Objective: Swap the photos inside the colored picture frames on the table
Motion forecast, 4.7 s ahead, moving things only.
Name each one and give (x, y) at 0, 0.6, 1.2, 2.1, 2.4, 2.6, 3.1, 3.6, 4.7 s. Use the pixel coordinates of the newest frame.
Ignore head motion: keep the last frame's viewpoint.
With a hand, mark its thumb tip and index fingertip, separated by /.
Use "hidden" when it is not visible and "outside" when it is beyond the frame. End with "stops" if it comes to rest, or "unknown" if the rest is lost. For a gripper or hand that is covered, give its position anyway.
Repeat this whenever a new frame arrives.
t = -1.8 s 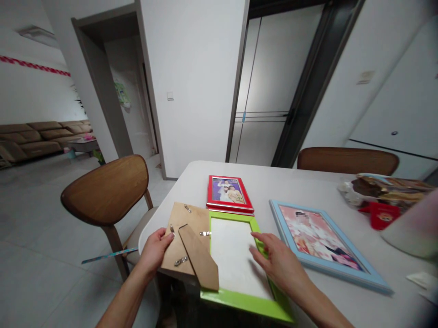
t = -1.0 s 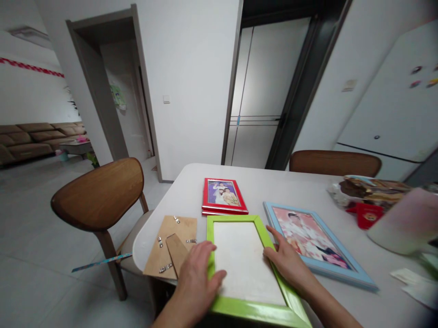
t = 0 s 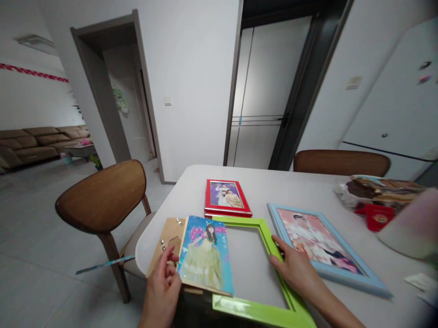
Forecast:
brown backing board of the green frame: (170, 241) (170, 241) (170, 241) (170, 241) (170, 241) (170, 241) (177, 252) (234, 257) (246, 259)
photo of a girl in a yellow dress: (206, 255) (207, 257) (205, 250) (252, 261) (250, 258) (248, 261) (249, 262) (249, 262) hidden
left hand: (178, 269)/(175, 247) (184, 280)/(188, 260) (202, 279)/(216, 257) (231, 293)/(234, 266) (235, 300)/(239, 276) (233, 304)/(237, 274) (159, 284)/(164, 257) (222, 296)/(221, 264) outside/(239, 286)
right hand: (273, 253)/(271, 234) (268, 259)/(263, 246) (228, 247)/(227, 228) (264, 243)/(254, 232) (259, 240)/(254, 236) (260, 241)/(259, 237) (181, 290)/(182, 260) (255, 288)/(245, 265) (269, 257)/(263, 258)

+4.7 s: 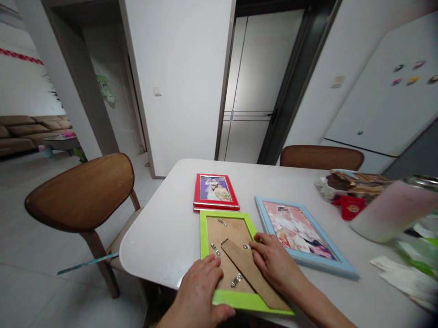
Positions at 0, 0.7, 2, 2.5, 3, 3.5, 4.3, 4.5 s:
lime green picture frame: (233, 255) (233, 255) (233, 255) (234, 256) (292, 236) (309, 223) (301, 230) (301, 230)
brown backing board of the green frame: (233, 253) (233, 253) (233, 253) (234, 255) (278, 234) hidden hidden hidden
large red picture frame: (215, 190) (215, 190) (215, 190) (215, 190) (215, 190) (215, 190) (217, 194) (221, 209)
purple wedding photo with cream printed back: (215, 189) (215, 189) (215, 189) (215, 189) (215, 189) (215, 189) (216, 193) (221, 208)
left hand: (233, 320)/(225, 279) (227, 317)/(222, 289) (225, 322)/(219, 290) (236, 314)/(229, 287) (276, 282)/(246, 247) (282, 245)/(275, 221) (224, 213)/(221, 205) (226, 234)/(228, 221)
right hand: (253, 248)/(248, 250) (245, 298)/(229, 284) (220, 219)/(221, 222) (244, 218)/(240, 219) (262, 249)/(254, 234) (322, 224)/(318, 215) (240, 216)/(241, 205) (245, 218)/(249, 210)

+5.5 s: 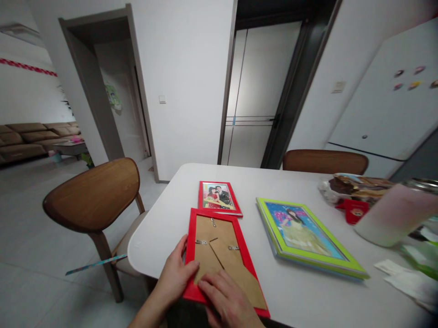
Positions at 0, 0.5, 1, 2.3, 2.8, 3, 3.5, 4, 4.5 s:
large red picture frame: (222, 258) (219, 251) (219, 251) (219, 251) (219, 251) (219, 251) (219, 251) (240, 263) (246, 266)
brown backing board of the large red frame: (221, 255) (222, 252) (222, 252) (222, 252) (224, 243) (225, 241) (176, 250) (174, 252) (171, 253)
purple wedding photo with cream printed back: hidden hidden hidden hidden hidden hidden (230, 262) (237, 262) (235, 249)
left hand: (199, 260)/(192, 232) (197, 263)/(192, 237) (198, 262)/(194, 237) (198, 272)/(193, 242) (202, 278)/(195, 245) (208, 272)/(201, 247) (159, 243)/(160, 244) (155, 246)/(153, 230) (248, 292)/(260, 257)
right hand: (213, 299)/(197, 285) (238, 263)/(230, 253) (239, 243)/(232, 240) unknown

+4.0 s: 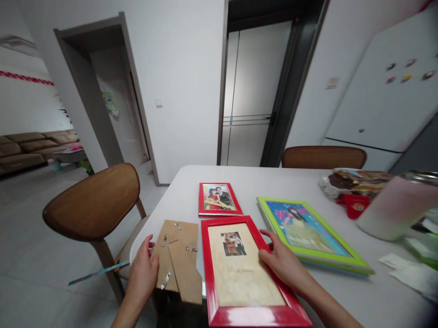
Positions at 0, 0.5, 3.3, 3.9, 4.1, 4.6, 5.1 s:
purple wedding photo with cream printed back: (241, 264) (237, 251) (243, 252) (242, 264) stops
left hand: (157, 253)/(154, 236) (253, 295)/(263, 259) (221, 283)/(222, 253) (224, 278)/(222, 255) (228, 284)/(223, 256) (206, 289)/(201, 255) (160, 284)/(163, 257)
right hand: (262, 250)/(258, 229) (258, 244)/(264, 221) unknown

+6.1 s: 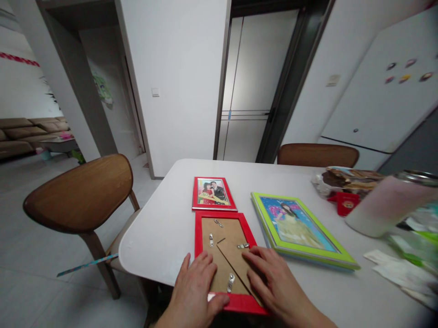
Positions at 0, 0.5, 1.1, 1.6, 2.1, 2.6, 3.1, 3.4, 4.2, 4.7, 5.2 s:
large red picture frame: (228, 256) (228, 256) (228, 256) (228, 256) (228, 256) (228, 256) (231, 248) (253, 231) (296, 216) stops
brown backing board of the large red frame: (227, 254) (226, 253) (226, 253) (226, 253) (226, 253) (226, 253) (229, 247) (239, 227) hidden hidden hidden
small red picture frame with couple photo: (213, 193) (213, 193) (213, 193) (213, 193) (213, 193) (213, 193) (213, 193) (213, 193) (213, 193) (214, 206) (222, 239)
left hand: (226, 301)/(221, 268) (224, 327)/(217, 281) (224, 322)/(217, 281) (224, 324)/(217, 282) (224, 326)/(217, 282) (222, 323)/(215, 274) (223, 286)/(224, 284) (255, 272)/(242, 263) (266, 231)/(265, 215) (232, 249)/(223, 222) (226, 287)/(226, 263)
right hand: (250, 269)/(241, 256) (247, 243)/(242, 246) (240, 284)/(226, 280) (228, 268)/(216, 259) (210, 253)/(205, 250) (220, 219)/(220, 222) (257, 229)/(251, 222) (249, 247)/(237, 233) (321, 220)/(312, 213) (275, 239)/(266, 222) (255, 245)/(253, 223)

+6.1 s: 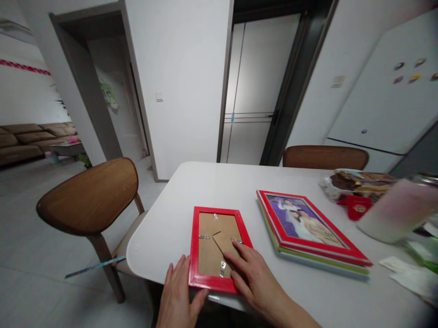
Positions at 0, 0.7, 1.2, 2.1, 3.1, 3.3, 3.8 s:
brown backing board of the small red frame: (220, 244) (220, 244) (220, 244) (220, 244) (223, 244) (225, 241) (175, 238)
left hand: (198, 286)/(192, 258) (203, 288)/(204, 256) (209, 291)/(210, 258) (211, 295)/(213, 273) (214, 293)/(216, 267) (214, 280)/(211, 249) (163, 239)/(161, 226)
right hand: (235, 271)/(225, 255) (229, 271)/(218, 263) (237, 245)/(231, 239) (210, 237)/(207, 237) (224, 247)/(222, 234) (232, 246)/(225, 232) (245, 244)/(243, 230)

